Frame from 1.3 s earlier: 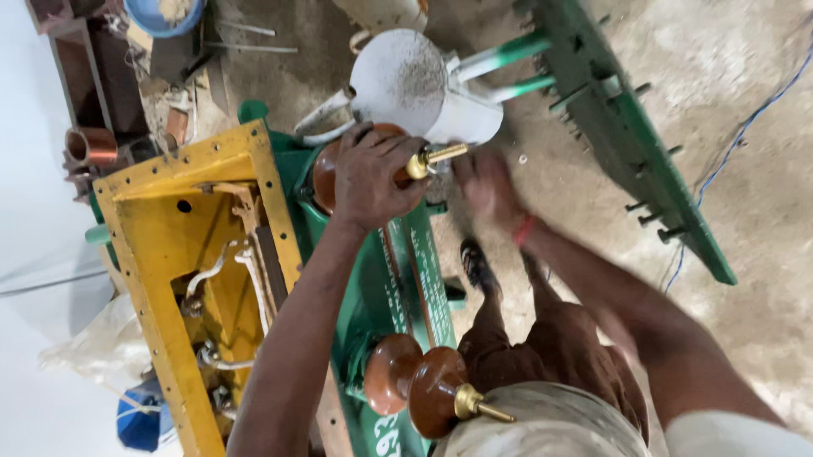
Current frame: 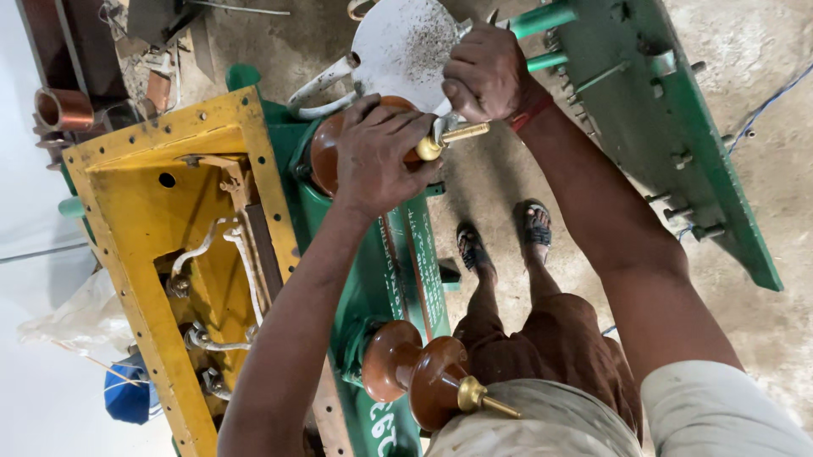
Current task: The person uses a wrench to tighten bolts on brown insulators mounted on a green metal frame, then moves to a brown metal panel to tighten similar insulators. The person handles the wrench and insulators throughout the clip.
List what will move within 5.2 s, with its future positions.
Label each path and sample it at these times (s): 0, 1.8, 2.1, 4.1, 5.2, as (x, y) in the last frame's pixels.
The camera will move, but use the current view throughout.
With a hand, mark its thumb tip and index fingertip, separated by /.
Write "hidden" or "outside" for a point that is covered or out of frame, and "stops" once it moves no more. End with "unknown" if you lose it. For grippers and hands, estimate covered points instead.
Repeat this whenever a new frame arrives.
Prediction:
silver open-ended wrench: (465, 79) outside outside hidden hidden
left hand: (438, 159)/(432, 119) outside unknown
right hand: (447, 88)/(458, 82) outside/(802, 395) outside unknown

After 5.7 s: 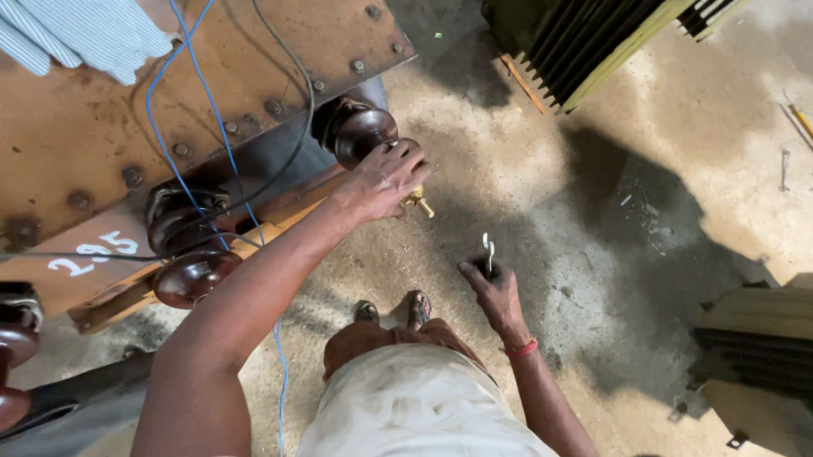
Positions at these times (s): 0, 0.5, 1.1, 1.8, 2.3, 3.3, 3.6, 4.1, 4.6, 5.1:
silver open-ended wrench: (489, 260) (439, 221) (456, 229) (434, 227) (446, 228) (438, 219) (437, 214) (441, 202) (443, 237) (468, 246)
left hand: (396, 212)/(426, 175) (392, 215)/(422, 194) (408, 225)/(432, 201) (409, 222)/(424, 205) (408, 225)/(430, 202) (412, 219)/(426, 200) (414, 217)/(427, 199) (412, 220)/(430, 196) (402, 222)/(420, 197) (401, 225)/(428, 203)
right hand: (464, 264)/(466, 270) (421, 225)/(428, 232) (424, 231)/(437, 226) (425, 233)/(435, 227) (441, 248)/(434, 225) (428, 221)/(438, 204) (430, 206)/(442, 213) (429, 204)/(433, 214) (430, 215)/(425, 226) (463, 249)/(461, 251)

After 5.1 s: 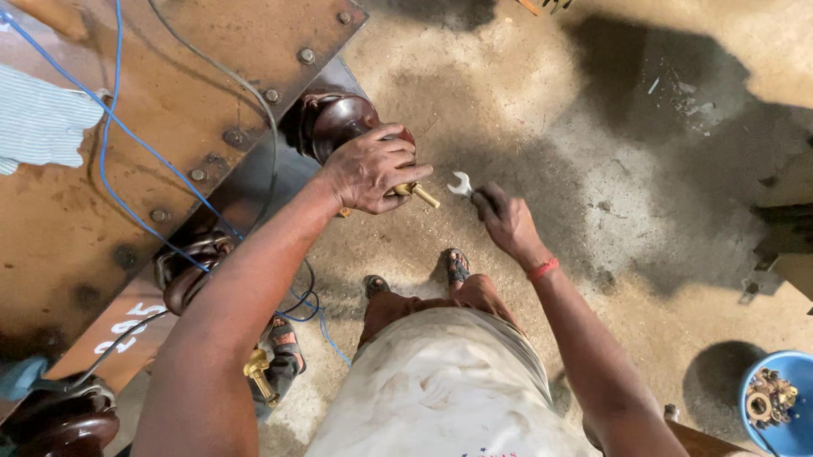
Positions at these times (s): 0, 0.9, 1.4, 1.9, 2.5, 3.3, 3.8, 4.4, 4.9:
silver open-ended wrench: (480, 199) (395, 254) (470, 154) (381, 241) (473, 163) (461, 254) (485, 178) (391, 244) (483, 186)
left hand: (401, 202)/(424, 171) (407, 198)/(428, 173) (406, 205)/(414, 185) (404, 201)/(424, 180) (409, 205)/(413, 188) (408, 212)/(427, 188) (413, 210)/(421, 189) (410, 209)/(426, 188) (411, 210)/(416, 193)
right hand: (475, 205)/(474, 206) (412, 237)/(400, 242) (458, 173)/(456, 178) (410, 223)/(393, 225) (452, 182)/(451, 186) (453, 239)/(445, 246) (454, 198)/(471, 193) (415, 238)/(401, 244) (453, 199)/(473, 198)

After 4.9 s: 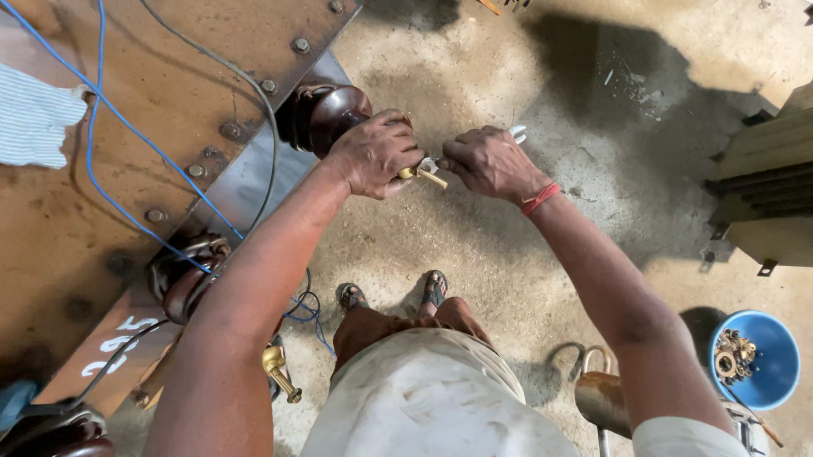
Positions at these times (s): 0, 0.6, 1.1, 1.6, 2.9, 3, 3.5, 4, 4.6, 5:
silver open-ended wrench: (473, 150) (404, 264) (467, 124) (425, 209) (449, 128) (463, 151) (457, 209) (452, 129) (455, 226) (450, 133)
left hand: (405, 177)/(409, 160) (407, 183)/(422, 157) (408, 180)/(404, 168) (409, 188)/(424, 163) (402, 193)/(405, 176) (403, 191)/(416, 169) (411, 189)/(423, 166) (414, 189)/(407, 177) (409, 187)/(417, 170) (412, 186)/(406, 177)
right hand: (445, 164)/(463, 163) (413, 238)/(402, 254) (438, 154)/(462, 147) (418, 159)/(401, 161) (432, 166)/(453, 161) (414, 167)/(427, 177) (454, 201)/(456, 209) (443, 164)/(453, 158) (454, 218)/(452, 234) (437, 168)/(452, 165)

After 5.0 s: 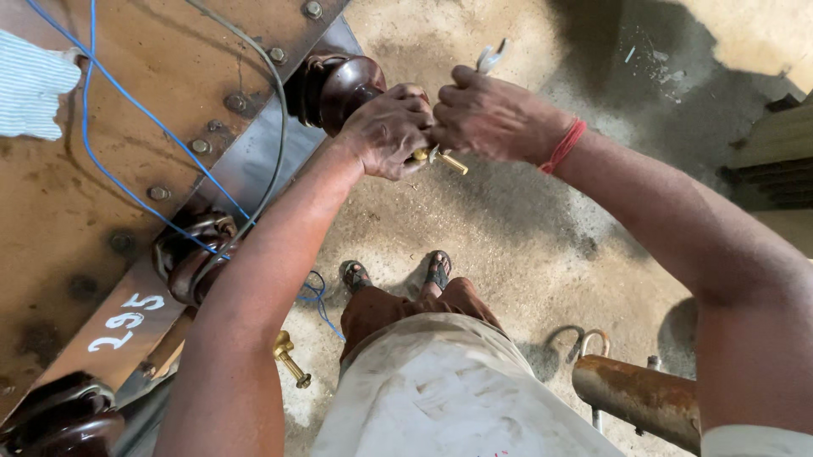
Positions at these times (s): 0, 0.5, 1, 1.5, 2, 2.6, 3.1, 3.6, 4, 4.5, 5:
silver open-ended wrench: (465, 99) (402, 205) (496, 116) (483, 123) (457, 179) (419, 243) (395, 258) (336, 342) (333, 339) (361, 311) (322, 351)
small brass nut: (304, 381) (304, 381) (304, 381) (304, 381) (304, 381) (304, 381) (304, 381) (314, 363) (321, 351) (328, 338) (326, 339)
left hand: (422, 156)/(415, 146) (416, 160)/(432, 140) (421, 157)/(417, 144) (418, 164)/(418, 152) (420, 168)/(435, 151) (389, 165)/(450, 109) (216, 355)/(211, 313) (285, 342)/(284, 320) (287, 339)/(290, 318) (288, 333)/(298, 309) (292, 331)/(295, 312)
right hand: (449, 137)/(465, 134) (436, 177)/(416, 202) (461, 140)/(482, 129) (455, 151)/(470, 142) (438, 160)/(429, 168) (414, 210)/(408, 237) (376, 292)/(386, 285) (321, 337)/(340, 333) (319, 337)/(341, 335) (337, 318)/(346, 339) (299, 358)/(339, 328)

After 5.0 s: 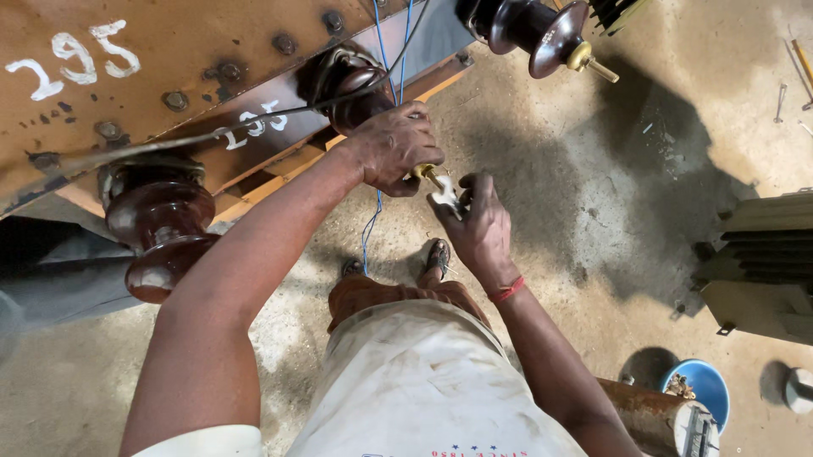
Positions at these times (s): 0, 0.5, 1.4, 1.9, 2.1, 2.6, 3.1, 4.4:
silver open-ended wrench: (448, 199) (469, 191) (467, 196) (484, 198) (453, 195) (464, 199) (444, 191) (451, 182)
small brass nut: (448, 195) (449, 194) (446, 192) (445, 191) (445, 190) (444, 187) (426, 173) (427, 175)
right hand: (434, 194)/(465, 188) (454, 187)/(452, 205) (468, 202)/(457, 184) (456, 204)/(457, 182) (446, 188)/(453, 205) (431, 203)/(456, 184) (442, 185)/(453, 192) (433, 179)/(435, 201)

